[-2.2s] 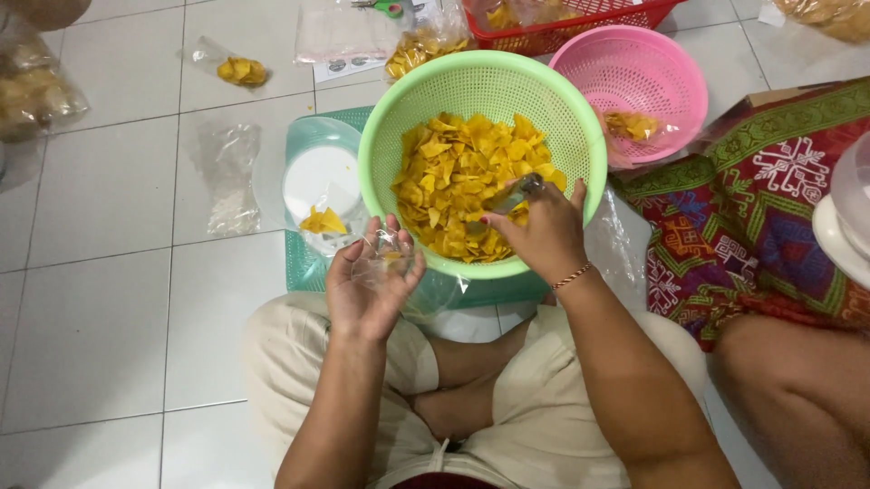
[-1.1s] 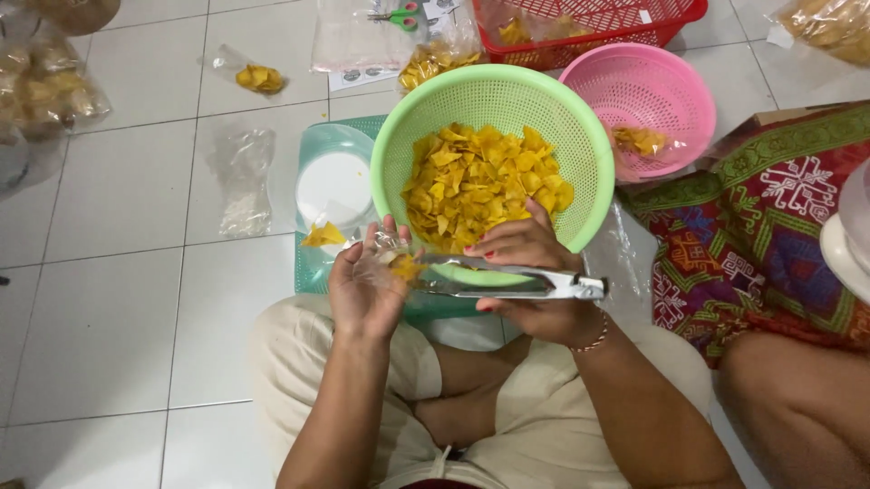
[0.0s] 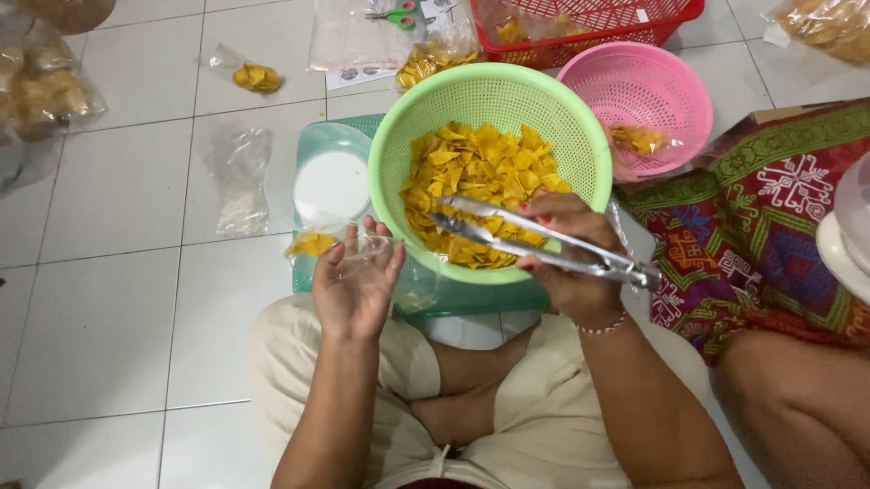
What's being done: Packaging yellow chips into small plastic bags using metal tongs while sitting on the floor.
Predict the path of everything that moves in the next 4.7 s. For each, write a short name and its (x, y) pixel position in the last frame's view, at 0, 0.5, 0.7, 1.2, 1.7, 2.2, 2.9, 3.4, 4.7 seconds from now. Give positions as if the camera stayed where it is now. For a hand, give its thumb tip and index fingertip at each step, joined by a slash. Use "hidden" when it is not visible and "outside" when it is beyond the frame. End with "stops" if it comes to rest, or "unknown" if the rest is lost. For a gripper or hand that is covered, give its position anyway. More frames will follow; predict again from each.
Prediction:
metal tongs: (544, 242) (500, 201) (513, 185) (535, 185) (557, 189) (543, 288) (519, 223) (534, 200) (590, 204)
right hand: (511, 259)/(538, 230) (488, 220)/(496, 178) (492, 210)/(501, 191) (515, 203)/(527, 177) (523, 198)/(536, 176) (517, 314)/(531, 284) (493, 247)/(521, 182) (511, 221)/(525, 194) (567, 220)/(579, 187)

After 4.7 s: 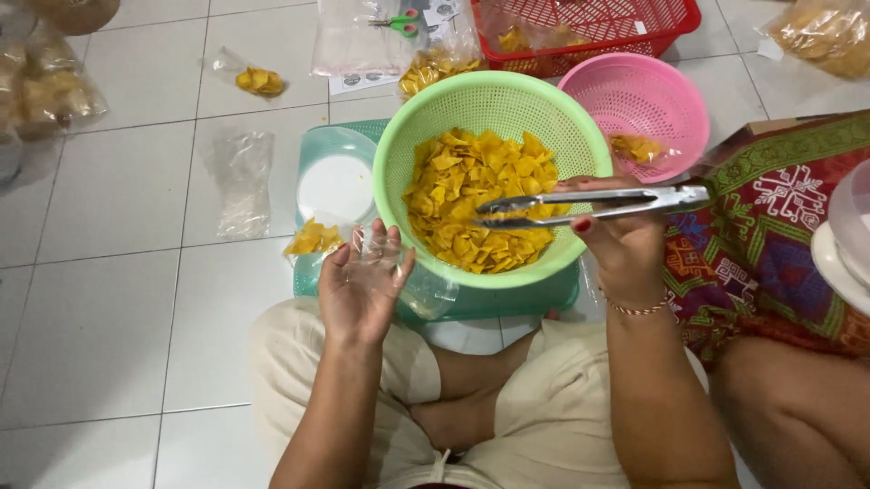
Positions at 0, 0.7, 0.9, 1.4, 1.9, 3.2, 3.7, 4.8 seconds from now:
metal tongs: (593, 205) (576, 211) (554, 212) (537, 205) (568, 191) (550, 265) (569, 211) (581, 234)
small clear plastic bag of chips: (363, 259) (365, 261) (365, 261) (367, 260) (369, 262) (370, 258) (370, 251) (455, 186)
left hand: (344, 248)/(357, 230) (345, 251)/(361, 239) (346, 252)/(360, 240) (348, 252)/(366, 239) (349, 254)/(369, 238) (352, 247)/(370, 234) (348, 243)/(365, 230) (456, 180)/(467, 178)
right hand: (570, 220)/(581, 188) (531, 239)/(560, 188) (521, 231)/(563, 186) (518, 221)/(533, 200) (543, 206)/(563, 185) (535, 290)/(539, 253) (542, 239)/(562, 188) (549, 246)/(570, 222)

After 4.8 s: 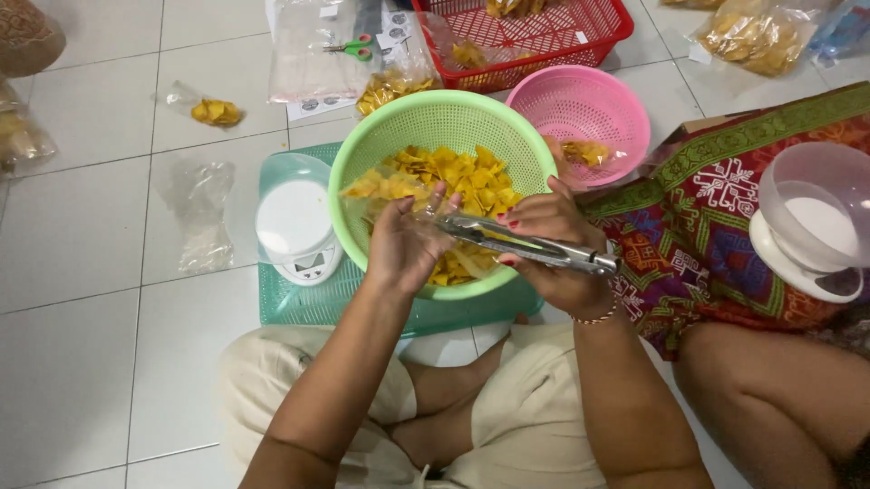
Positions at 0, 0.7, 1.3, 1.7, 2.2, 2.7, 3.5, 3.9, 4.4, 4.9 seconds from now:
metal tongs: (523, 244) (583, 239) (484, 226) (474, 235) (479, 231) (482, 226) (510, 213) (531, 206) (539, 238) (496, 279)
small clear plastic bag of chips: (412, 206) (381, 228) (335, 274) (342, 278) (354, 280) (356, 277) (355, 281) (347, 272) (353, 271) (368, 276)
left hand: (413, 201)/(423, 198) (337, 204)/(349, 183) (277, 265)/(283, 241) (292, 264)/(299, 239) (302, 263)/(311, 241) (304, 263)/(316, 242) (304, 267)/(316, 240) (277, 264)/(296, 248) (283, 266)/(306, 253) (291, 264)/(317, 247)
right hand: (495, 258)/(513, 234) (571, 259)/(577, 223) (464, 249)/(492, 196) (455, 255)/(482, 203) (457, 252)/(480, 205) (467, 243)/(477, 223) (490, 231)/(505, 207) (507, 216)/(519, 202) (532, 254)/(530, 226) (475, 304)/(479, 269)

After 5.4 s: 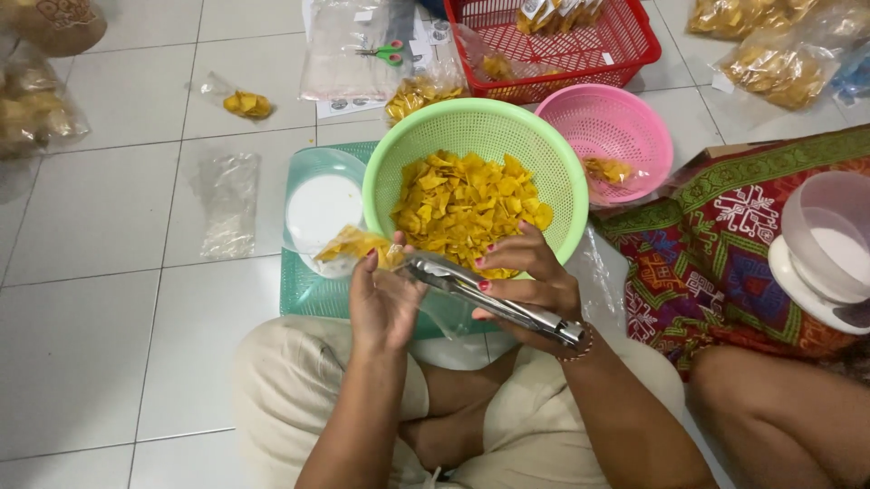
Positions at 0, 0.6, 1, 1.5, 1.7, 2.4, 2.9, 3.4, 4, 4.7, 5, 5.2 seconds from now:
metal tongs: (489, 297) (513, 224) (517, 220) (514, 223) (501, 232) (559, 205) (561, 237) (546, 250) (532, 207) (530, 215) (541, 203) (547, 202)
small clear plastic bag of chips: (383, 264) (367, 266) (372, 265) (372, 263) (374, 261) (370, 261) (364, 265) (366, 266) (363, 267) (365, 268) (360, 267) (356, 266)
left hand: (372, 252)/(386, 237) (349, 255)/(359, 249) (353, 255)/(366, 244) (354, 256)/(367, 243) (355, 254)/(366, 239) (352, 252)/(362, 240) (345, 254)/(351, 245) (347, 254)/(354, 242) (346, 260)/(349, 241) (348, 260)/(357, 237) (343, 259)/(352, 235) (335, 257)/(345, 233)
right hand: (469, 315)/(476, 292) (496, 238)/(528, 202) (500, 236)/(518, 212) (497, 237)/(515, 213) (489, 244)/(505, 220) (556, 214)/(571, 237) (557, 246)/(554, 213) (526, 276)/(539, 227) (513, 214)/(547, 180) (503, 220)/(535, 210) (526, 215)/(552, 200) (527, 216)/(547, 201)

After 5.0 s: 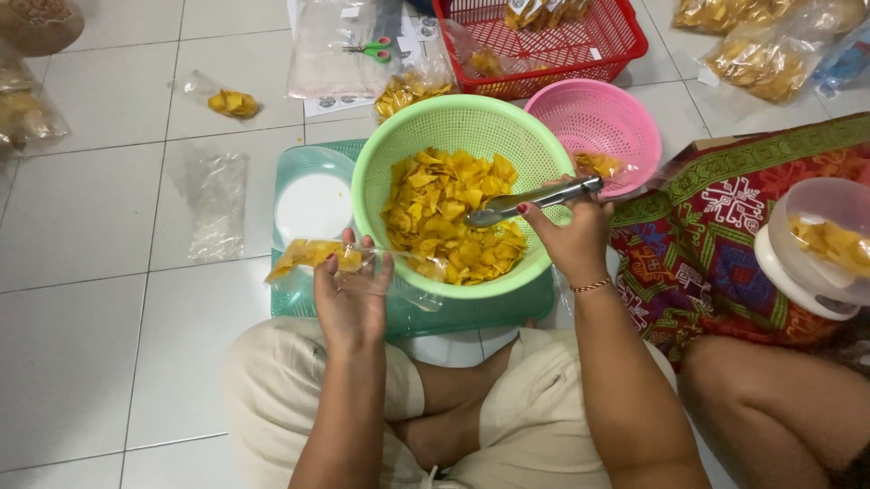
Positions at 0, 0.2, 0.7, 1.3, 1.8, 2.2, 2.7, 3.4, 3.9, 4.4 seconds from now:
metal tongs: (534, 200) (540, 198) (491, 247) (572, 240) (495, 288) (486, 287) (497, 291) (583, 216) (518, 219) (534, 207)
small clear plastic bag of chips: (353, 266) (350, 265) (350, 266) (356, 265) (375, 263) (363, 258) (372, 259) (361, 270) stops
left hand: (336, 258)/(345, 234) (328, 256)/(338, 232) (329, 258)/(334, 235) (341, 255)/(347, 234) (359, 259)/(366, 237) (363, 262)/(365, 230) (372, 262)/(379, 229) (316, 253)/(333, 231) (326, 252)/(348, 229) (325, 251)/(348, 229)
right hand: (519, 212)/(544, 196) (520, 212)/(540, 198) (475, 260)/(482, 240) (575, 257)/(576, 226) (476, 308)/(483, 281) (475, 317)/(481, 285) (476, 307)/(488, 286) (574, 226)/(584, 192) (499, 234)/(517, 219) (520, 224)/(538, 202)

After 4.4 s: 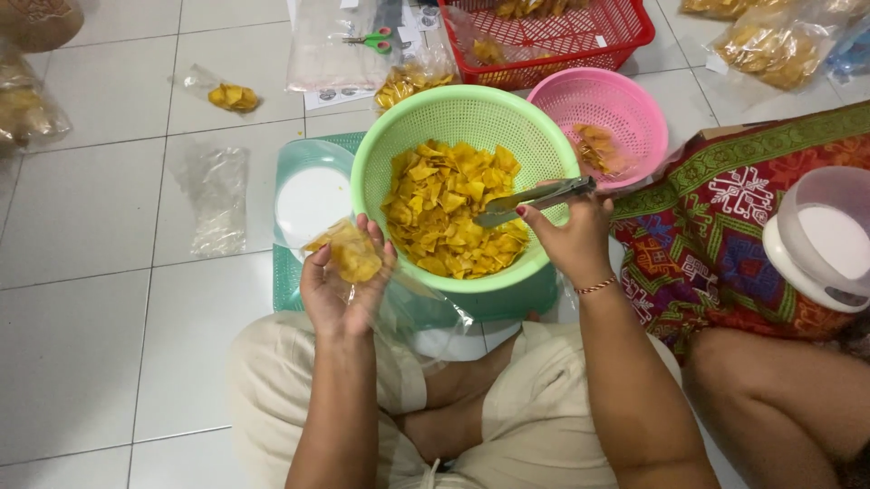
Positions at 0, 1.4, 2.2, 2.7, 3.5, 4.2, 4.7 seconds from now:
metal tongs: (536, 200) (581, 245) (531, 218) (532, 203) (552, 197) (532, 207) (554, 192)
left hand: (324, 246)/(347, 223) (302, 252)/(319, 242) (307, 251)/(333, 240) (309, 250)/(337, 236) stops
right hand: (521, 217)/(540, 194) (575, 262)/(577, 229) (520, 230)/(540, 212) (515, 220)/(531, 196) (538, 209)/(549, 194) (521, 224)/(531, 200) (539, 201)/(551, 192)

